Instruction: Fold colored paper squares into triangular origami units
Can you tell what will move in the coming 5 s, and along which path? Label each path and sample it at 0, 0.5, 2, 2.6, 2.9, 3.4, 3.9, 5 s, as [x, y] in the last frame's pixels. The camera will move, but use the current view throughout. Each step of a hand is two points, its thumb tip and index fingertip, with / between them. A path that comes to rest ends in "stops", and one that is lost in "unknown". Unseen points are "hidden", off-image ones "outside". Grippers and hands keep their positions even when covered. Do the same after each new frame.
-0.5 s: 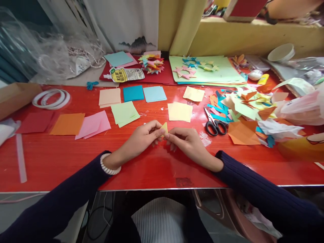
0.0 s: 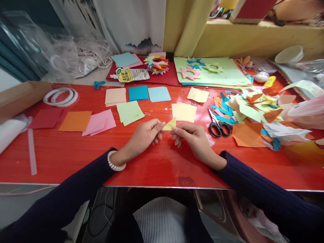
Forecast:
yellow folded paper triangle: [171, 125] [171, 123] [169, 127] [170, 127] [169, 127] [168, 129] [165, 135] [157, 106]
left hand: [166, 122]/[162, 132] [166, 121]/[167, 130] [171, 132]/[168, 133] [168, 130]/[166, 136] [169, 132]/[163, 137] [167, 135]/[160, 138] [168, 132]/[163, 137] [158, 105]/[155, 99]
right hand: [173, 128]/[173, 137] [172, 127]/[171, 135] [169, 131]/[169, 139] [170, 131]/[170, 138] [170, 131]/[170, 139] [171, 130]/[170, 139] [168, 138]/[169, 146] [270, 84]/[274, 69]

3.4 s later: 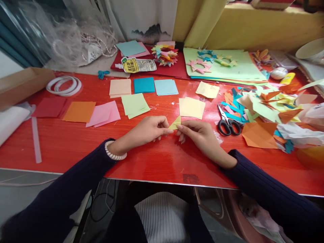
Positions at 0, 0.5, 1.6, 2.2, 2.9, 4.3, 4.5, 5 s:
yellow folded paper triangle: [176, 124] [172, 130] [163, 99] [159, 101] stops
creased orange paper square: hidden hidden outside [181, 113] [182, 117] [177, 119] [176, 116] [176, 122]
left hand: [174, 131]/[166, 133] [176, 127]/[170, 132] [165, 98]/[162, 92] [175, 118]/[184, 107] [182, 121]/[183, 114] [175, 116]/[175, 117] [171, 110]/[168, 112] [175, 115]/[173, 121]
right hand: [179, 125]/[177, 135] [175, 134]/[176, 142] [296, 79]/[303, 61] [187, 115]/[187, 112] [187, 120]/[184, 118] [181, 124]/[178, 108] [183, 123]/[179, 105] [179, 122]/[179, 128]

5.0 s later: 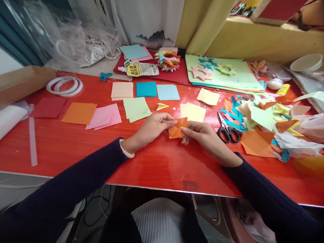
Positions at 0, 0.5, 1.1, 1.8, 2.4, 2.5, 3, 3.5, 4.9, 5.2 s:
creased orange paper square: [178, 128] [179, 125] [184, 129] [178, 133] [179, 130] [180, 130] [180, 130] [177, 137] [172, 135] [172, 134]
left hand: [177, 122]/[175, 127] [174, 118]/[179, 115] [180, 134]/[174, 134] [178, 139]/[174, 130] [168, 131]/[170, 130] [169, 133]/[172, 132] [170, 133]/[174, 134] [167, 141]/[173, 145] [165, 153]/[169, 144] [162, 148]/[170, 143]
right hand: [181, 129]/[180, 134] [183, 125]/[180, 131] [186, 123]/[185, 129] [181, 136]/[180, 118] [188, 129]/[182, 123] [188, 128]/[184, 124] [189, 127]/[189, 127] [187, 132]/[184, 131] [184, 141]/[174, 131] [179, 153]/[173, 142]

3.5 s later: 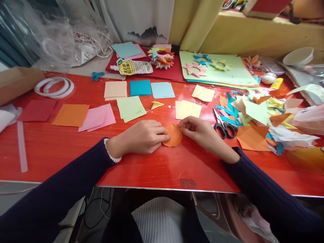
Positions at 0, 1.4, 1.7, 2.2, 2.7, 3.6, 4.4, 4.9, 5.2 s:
creased orange paper square: [173, 135] [168, 134] [168, 132] [166, 132] [167, 131] [166, 131] [168, 131] [170, 131] [170, 135]
left hand: [162, 139]/[169, 143] [161, 152]/[165, 143] [158, 147]/[166, 141] [151, 142]/[165, 142] [150, 142]/[165, 143] [150, 143]/[165, 139] [152, 144]/[167, 142] [154, 144]/[167, 142] [152, 144]/[162, 145]
right hand: [183, 129]/[180, 129] [180, 139]/[169, 129] [175, 151]/[169, 140] [173, 140]/[170, 140] [173, 139]/[174, 139] [171, 135]/[175, 138] [179, 134]/[176, 133] [183, 145]/[176, 142] [190, 137]/[183, 132]

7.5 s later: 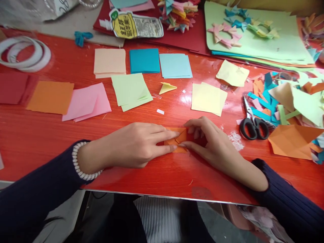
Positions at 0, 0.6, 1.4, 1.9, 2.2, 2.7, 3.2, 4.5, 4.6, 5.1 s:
left hand: [161, 146]/[176, 148] [152, 143]/[175, 143] [157, 149]/[171, 144] [152, 150]/[167, 146] [150, 149]/[167, 147] [149, 149]/[167, 148] [147, 147]/[167, 148] [153, 145]/[170, 142] [152, 145]/[167, 143] [151, 151]/[164, 147]
right hand: [183, 141]/[184, 129] [188, 153]/[182, 146] [186, 154]/[177, 147] [186, 154]/[176, 148] [185, 155]/[174, 144] [181, 156]/[172, 142] [183, 163]/[174, 152] [187, 147]/[177, 137] [185, 148]/[176, 137] [184, 148]/[176, 137]

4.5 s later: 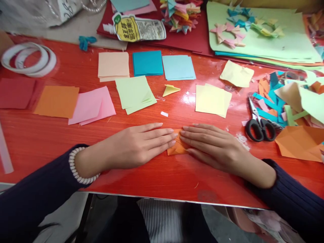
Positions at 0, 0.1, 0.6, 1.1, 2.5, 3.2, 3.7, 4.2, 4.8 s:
left hand: [158, 148]/[175, 145] [157, 148]/[172, 145] [156, 154]/[169, 149] [155, 154]/[169, 148] [153, 150]/[169, 145] [154, 152]/[172, 151] [154, 152]/[173, 153] [155, 148]/[173, 145] [160, 155]/[172, 151]
right hand: [192, 150]/[182, 140] [190, 150]/[181, 140] [189, 150]/[180, 139] [190, 149]/[181, 139] [190, 149]/[180, 140] [188, 151]/[180, 140] [195, 145]/[185, 127] [195, 159]/[186, 148] [190, 159]/[183, 144]

